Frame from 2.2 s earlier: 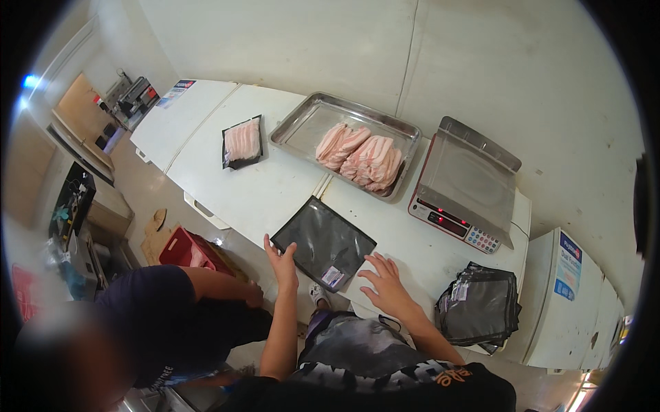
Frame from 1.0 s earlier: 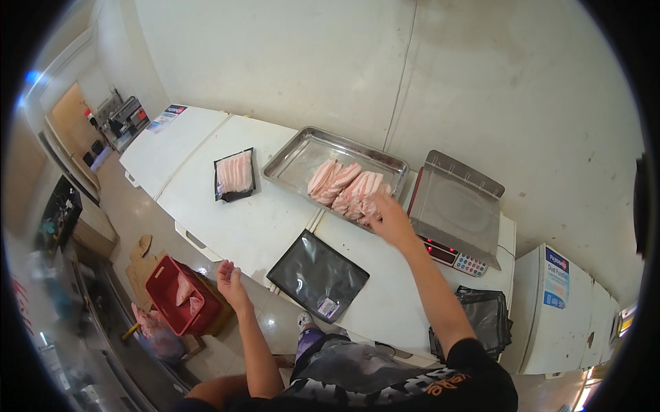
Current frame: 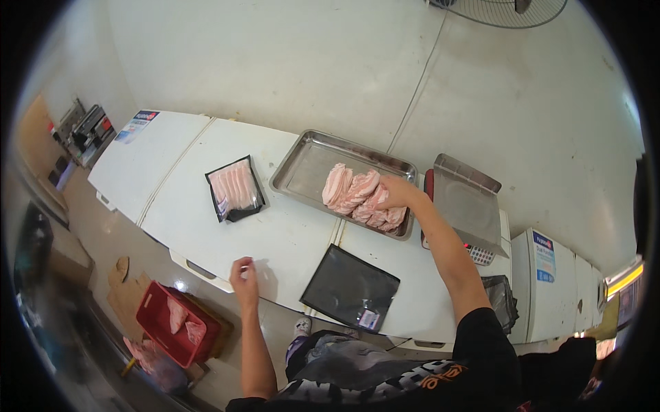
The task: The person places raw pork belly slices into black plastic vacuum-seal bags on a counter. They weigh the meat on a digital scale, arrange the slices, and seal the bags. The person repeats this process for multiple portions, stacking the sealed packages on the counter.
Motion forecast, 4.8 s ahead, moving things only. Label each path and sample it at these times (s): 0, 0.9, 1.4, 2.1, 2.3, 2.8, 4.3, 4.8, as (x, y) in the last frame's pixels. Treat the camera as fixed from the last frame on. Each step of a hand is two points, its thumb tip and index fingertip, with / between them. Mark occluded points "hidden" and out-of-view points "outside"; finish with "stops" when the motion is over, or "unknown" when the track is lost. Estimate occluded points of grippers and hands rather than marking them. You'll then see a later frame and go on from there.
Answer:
black vacuum-seal bag: (351, 288) (351, 288) (351, 288) (351, 288) (351, 288) (348, 287) (359, 281) (364, 275)
bunch of pork belly slices: (384, 201) (393, 196) (400, 212) (407, 270) (411, 284) (410, 311) (391, 312) (377, 295)
left hand: (251, 265)/(250, 261) (273, 271)/(275, 267) (272, 272)/(274, 268) (291, 279)/(293, 274) (374, 313)/(376, 304) (379, 315)/(375, 314) (380, 315)/(379, 312) (382, 313)/(381, 309)
right hand: (377, 208)/(383, 187) (385, 205)/(386, 176) (407, 201)/(410, 189) (400, 283)/(401, 277) (414, 291)/(412, 283) (419, 319)/(413, 310) (398, 319)/(392, 310) (381, 309)/(378, 296)

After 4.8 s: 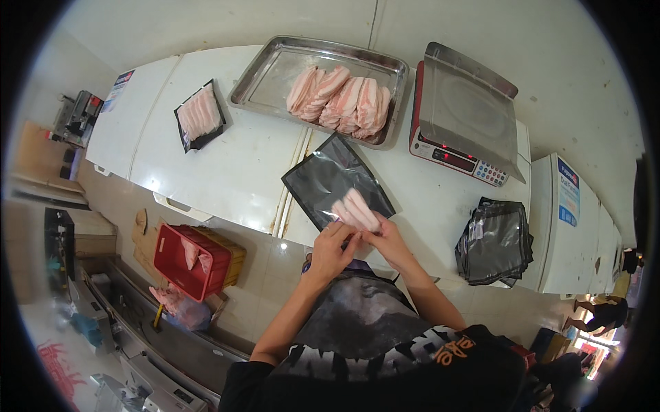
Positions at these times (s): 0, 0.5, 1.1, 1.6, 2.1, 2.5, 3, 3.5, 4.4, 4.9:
black vacuum-seal bag: (337, 188) (338, 209) (360, 197) (361, 196) (361, 202) (362, 203) (366, 199) stops
bunch of pork belly slices: (356, 213) (362, 230) (355, 203) (344, 196) stops
left hand: (358, 236)/(356, 232) (374, 257)/(372, 252) (374, 250)/(374, 246) (379, 251)/(378, 247) (377, 256)/(375, 252) (376, 257)/(374, 253) (266, 206)/(266, 206) (229, 189)/(227, 190) (233, 192)/(231, 194) (235, 193)/(233, 195)
right hand: (360, 230)/(358, 214) (376, 242)/(373, 221) (366, 209)/(369, 191) (354, 206)/(359, 182) (345, 220)/(347, 185) (341, 206)/(339, 179) (395, 240)/(390, 230) (386, 143)/(391, 126) (380, 102)/(398, 104) (363, 80)/(381, 77)

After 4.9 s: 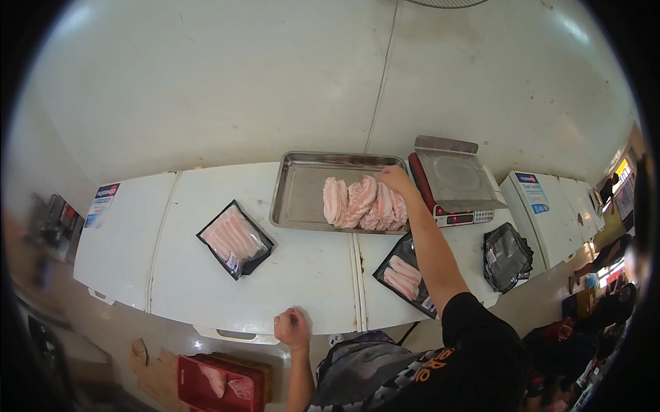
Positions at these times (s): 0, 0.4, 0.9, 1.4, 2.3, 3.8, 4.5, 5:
bunch of pork belly slices: (385, 200) (371, 187) (433, 206) (456, 288) (422, 276) (406, 264) (416, 264) (416, 264)
left hand: (295, 309)/(294, 311) (295, 309)/(294, 311) (293, 309)/(292, 311) (322, 298)/(321, 299) (441, 301)/(440, 301) (331, 312)/(333, 324) (331, 306)/(327, 319) (335, 305)/(330, 316)
right hand: (373, 182)/(382, 175) (361, 187)/(367, 171) (437, 196)/(428, 187) (464, 290)/(460, 279) (429, 290)/(427, 274) (402, 280)/(399, 257) (432, 284)/(426, 274) (422, 226)/(424, 212)

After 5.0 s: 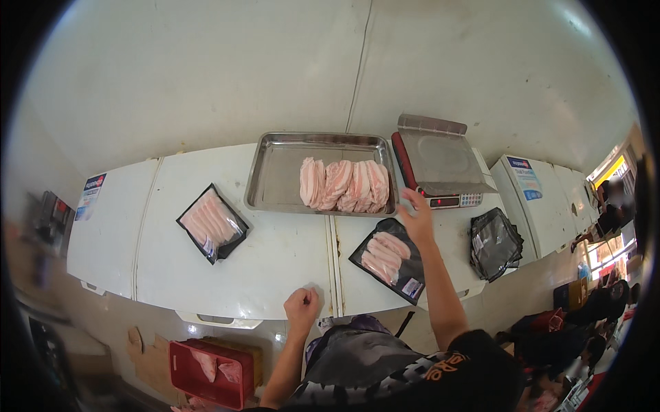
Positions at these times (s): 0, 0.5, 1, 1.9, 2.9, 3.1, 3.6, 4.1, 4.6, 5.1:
black vacuum-seal bag: (391, 260) (391, 260) (391, 260) (391, 260) (392, 261) (405, 271) (404, 270) stops
bunch of pork belly slices: (361, 182) (348, 171) (343, 170) (404, 291) (410, 269) (414, 270) (403, 259) (393, 254) (393, 253) (398, 249)
left hand: (312, 289)/(307, 300) (311, 288)/(307, 299) (313, 288)/(308, 300) (393, 278)/(393, 273) (425, 290)/(426, 288) (438, 293)/(440, 292) stops
right hand: (403, 208)/(405, 194) (348, 175)/(346, 161) (343, 169)/(339, 147) (406, 291)/(395, 286) (428, 286)/(410, 264) (432, 283)/(414, 262) (424, 276)/(417, 266) (418, 279)/(411, 264) (398, 280)/(390, 257) (400, 273)/(393, 250)

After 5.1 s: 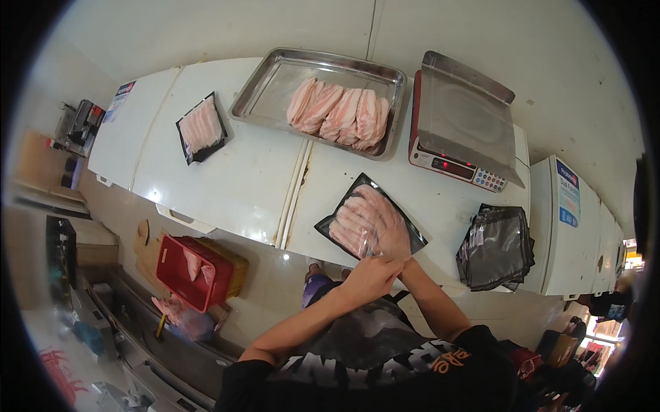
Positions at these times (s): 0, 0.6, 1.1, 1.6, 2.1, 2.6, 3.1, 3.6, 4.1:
left hand: (396, 272)/(395, 270) (379, 270)/(379, 267) (348, 240)/(344, 231) (346, 243)/(343, 237) (347, 242)/(344, 236) (304, 230)/(299, 225) (239, 195)/(239, 196) (248, 199)/(247, 199) (251, 198)/(249, 199)
right hand: (361, 228)/(362, 199) (350, 225)/(364, 194) (354, 221)/(362, 195) (371, 228)/(362, 206) (361, 234)/(354, 211) (436, 264)/(431, 256) (425, 242)/(421, 237) (381, 121)/(388, 108) (386, 110)/(397, 112)

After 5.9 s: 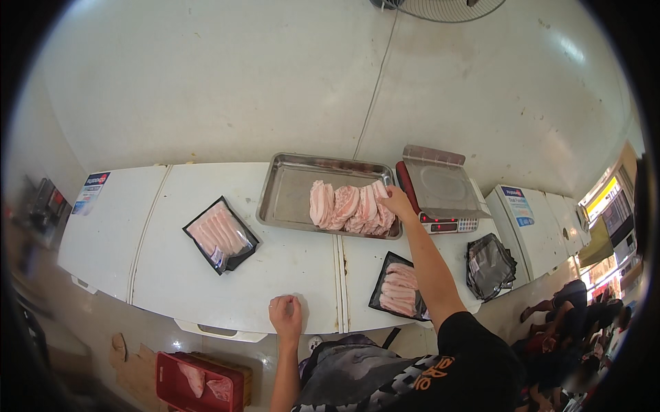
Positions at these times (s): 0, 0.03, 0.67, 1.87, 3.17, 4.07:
bunch of pork belly slices: (319, 202) (319, 202) (319, 202) (318, 198) (409, 308) (442, 322)
left hand: (295, 300)/(293, 301) (295, 300)/(294, 301) (296, 301)/(294, 301) (297, 298)/(295, 299) (402, 318)/(396, 317) (429, 317)/(428, 318)
right hand: (377, 199)/(384, 194) (377, 200)/(384, 196) (379, 200)/(385, 194) (316, 198)/(322, 186) (414, 309)/(412, 302) (450, 318)/(441, 309)

